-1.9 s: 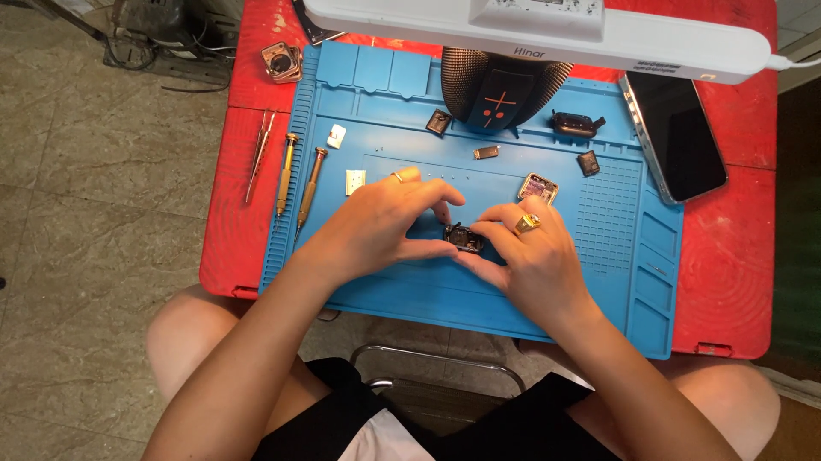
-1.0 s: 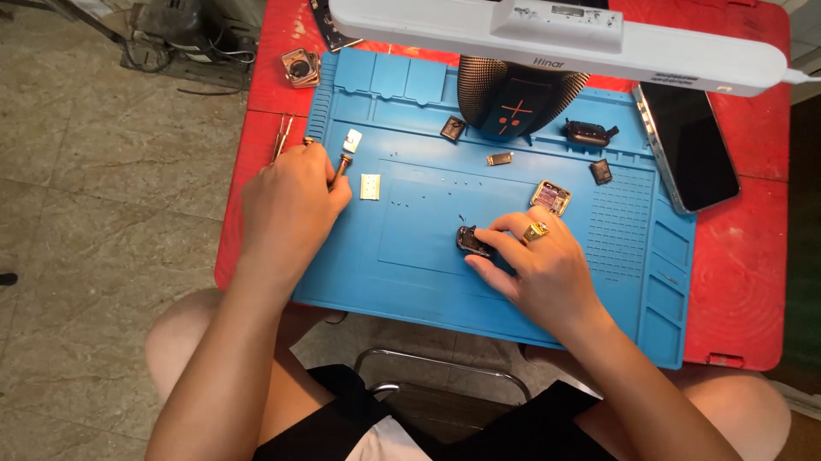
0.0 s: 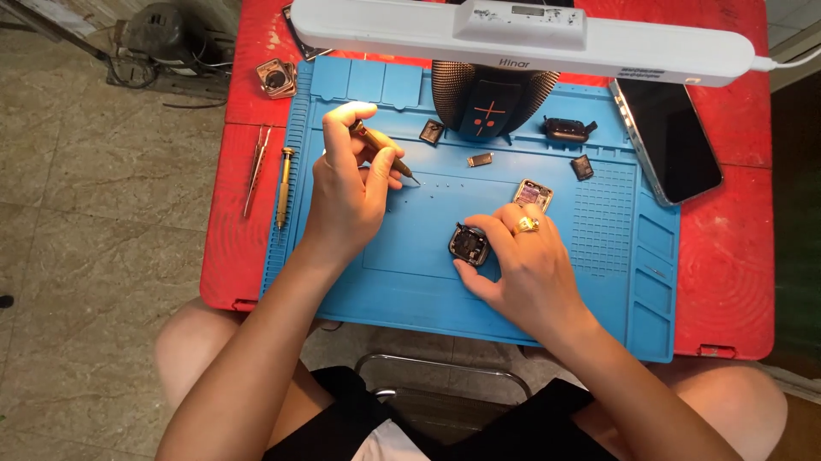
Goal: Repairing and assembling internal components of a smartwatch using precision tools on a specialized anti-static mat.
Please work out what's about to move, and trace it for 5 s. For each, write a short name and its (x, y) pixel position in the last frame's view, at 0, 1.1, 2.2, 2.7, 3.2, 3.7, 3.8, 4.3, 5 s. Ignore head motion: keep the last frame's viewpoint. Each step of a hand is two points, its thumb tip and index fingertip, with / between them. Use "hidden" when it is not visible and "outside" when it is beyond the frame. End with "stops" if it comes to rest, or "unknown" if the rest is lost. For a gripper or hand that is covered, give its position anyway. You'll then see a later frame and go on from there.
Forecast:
bronze precision screwdriver: (384, 152) (433, 196) (431, 199) (437, 226) hidden hidden hidden hidden hidden
left hand: (389, 146)/(373, 112) (440, 185)/(414, 165) (441, 195)/(416, 171) (447, 220)/(427, 203) (465, 234)/(468, 233) (460, 229)/(473, 237) (459, 228)/(474, 238) (466, 228)/(487, 234) (458, 222)/(478, 239)
right hand: (463, 255)/(470, 224) (475, 236)/(478, 233) (471, 246)/(483, 230) (469, 248)/(482, 235) (471, 245)/(484, 236) (471, 244)/(485, 238) (471, 245)/(485, 239) (476, 243)/(486, 240) (482, 238)/(493, 250)

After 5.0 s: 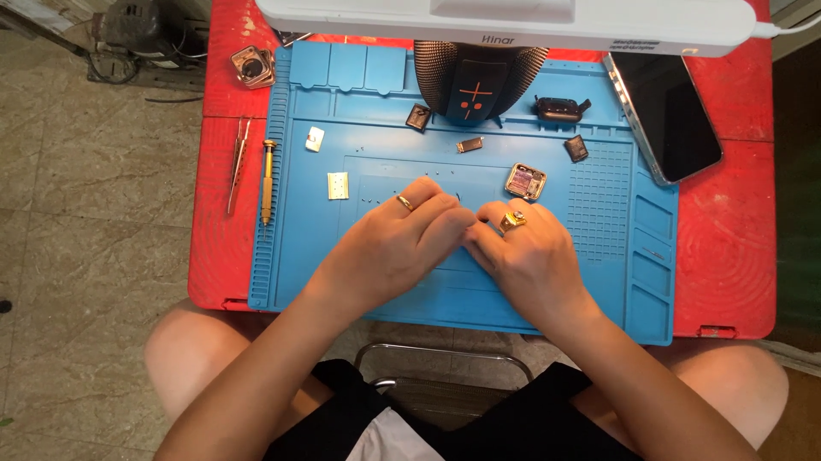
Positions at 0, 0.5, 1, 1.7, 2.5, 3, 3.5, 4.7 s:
bronze precision screwdriver: hidden hidden hidden (350, 161) (364, 175) (416, 202) stops
left hand: (445, 210)/(466, 228) (462, 222)/(471, 232) (452, 219)/(466, 240) (356, 156)/(364, 139) (365, 158)/(371, 142) (414, 183)/(412, 173) stops
right hand: (473, 225)/(484, 237) (476, 221)/(494, 247) (481, 218)/(497, 247) (453, 241)/(468, 223) (456, 243)/(474, 218) (468, 228)/(472, 226) (471, 224)/(474, 229) (466, 229)/(472, 227)

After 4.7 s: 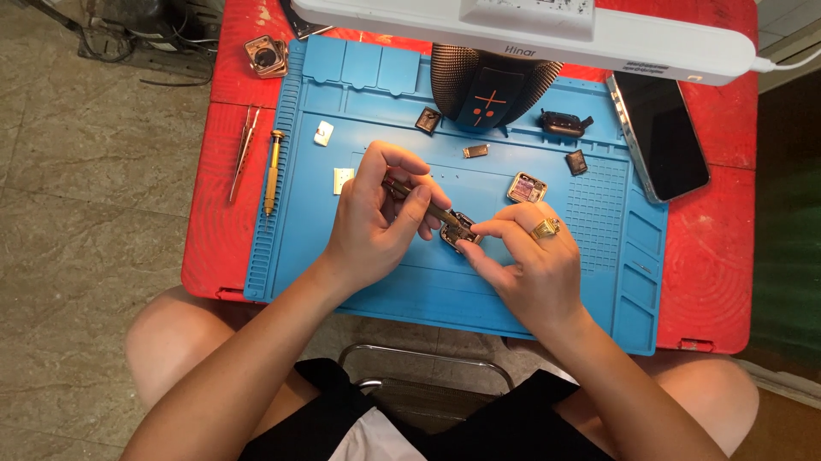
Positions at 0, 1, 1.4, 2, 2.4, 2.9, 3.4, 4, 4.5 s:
left hand: (426, 188)/(424, 175) (425, 188)/(422, 177) (426, 190)/(423, 178) (426, 193)/(424, 186) (453, 225)/(466, 235) (462, 235)/(472, 244) (464, 235)/(477, 245) stops
right hand: (469, 233)/(476, 232) (475, 232)/(477, 241) (475, 233)/(477, 240) (462, 251)/(483, 227) (463, 248)/(483, 230) stops

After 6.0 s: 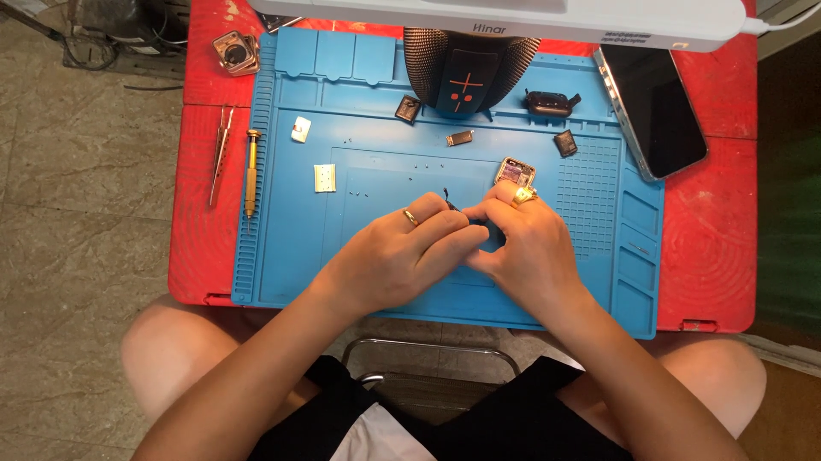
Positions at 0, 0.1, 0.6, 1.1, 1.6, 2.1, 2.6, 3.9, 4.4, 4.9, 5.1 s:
bronze precision screwdriver: hidden hidden hidden hidden hidden hidden (310, 165) (409, 189) stops
left hand: (448, 227)/(499, 228) (448, 229)/(503, 228) (450, 232)/(489, 224) (443, 236)/(495, 225) (445, 231)/(484, 230) (457, 236)/(488, 247) (314, 132)/(311, 104) (399, 169)/(399, 140) (406, 176)/(405, 145) stops
right hand: (464, 235)/(471, 222) (466, 236)/(473, 224) (459, 237)/(471, 221) (465, 235)/(469, 222) (461, 236)/(469, 222) (472, 233)/(470, 219) (450, 240)/(465, 208) (461, 220)/(460, 205) (466, 219)/(464, 220) stops

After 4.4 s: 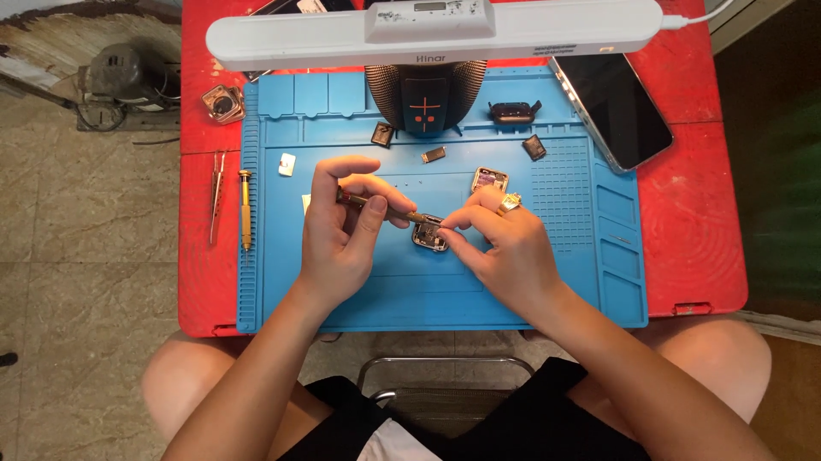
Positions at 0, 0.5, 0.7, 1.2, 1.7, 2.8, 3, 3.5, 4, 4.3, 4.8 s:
bronze precision screwdriver: (389, 210) (386, 211) (387, 212) (388, 213) (352, 195) (407, 228) hidden hidden hidden hidden hidden
left hand: (380, 197)/(375, 169) (378, 197)/(373, 168) (379, 196)/(374, 171) (381, 198)/(376, 170) (341, 183)/(334, 155) (408, 230)/(411, 225) (407, 227)/(414, 227) (403, 232)/(408, 239) (411, 224)/(418, 235) stops
right hand: (448, 230)/(445, 230) (447, 225)/(444, 232) (447, 225)/(444, 232) (447, 223)/(444, 230) (443, 196)/(445, 206) (434, 241)/(449, 221) stops

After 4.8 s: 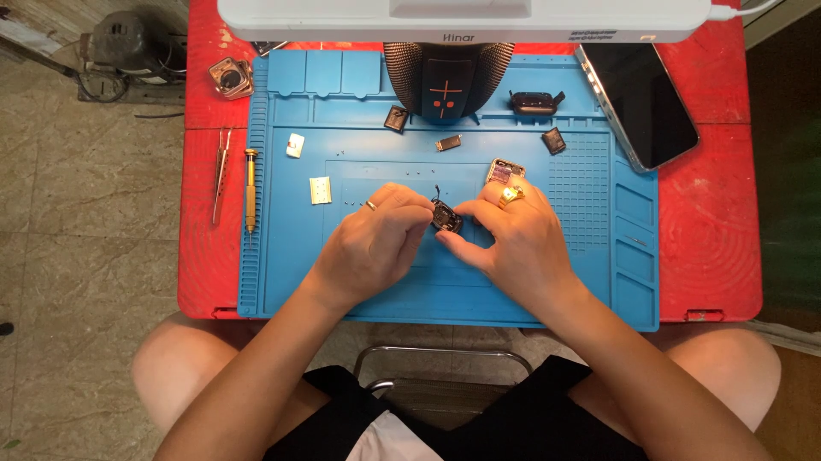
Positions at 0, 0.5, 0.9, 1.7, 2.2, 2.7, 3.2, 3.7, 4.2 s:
bronze precision screwdriver: hidden hidden hidden hidden hidden hidden hidden (372, 197) (332, 166)
left hand: (424, 213)/(432, 220) (426, 209)/(444, 218) (416, 211)/(457, 209) (416, 218)/(462, 204) (420, 214)/(457, 201) (423, 223)/(454, 224) (412, 221)/(452, 201) (380, 192)/(392, 167) (340, 151)/(341, 160)

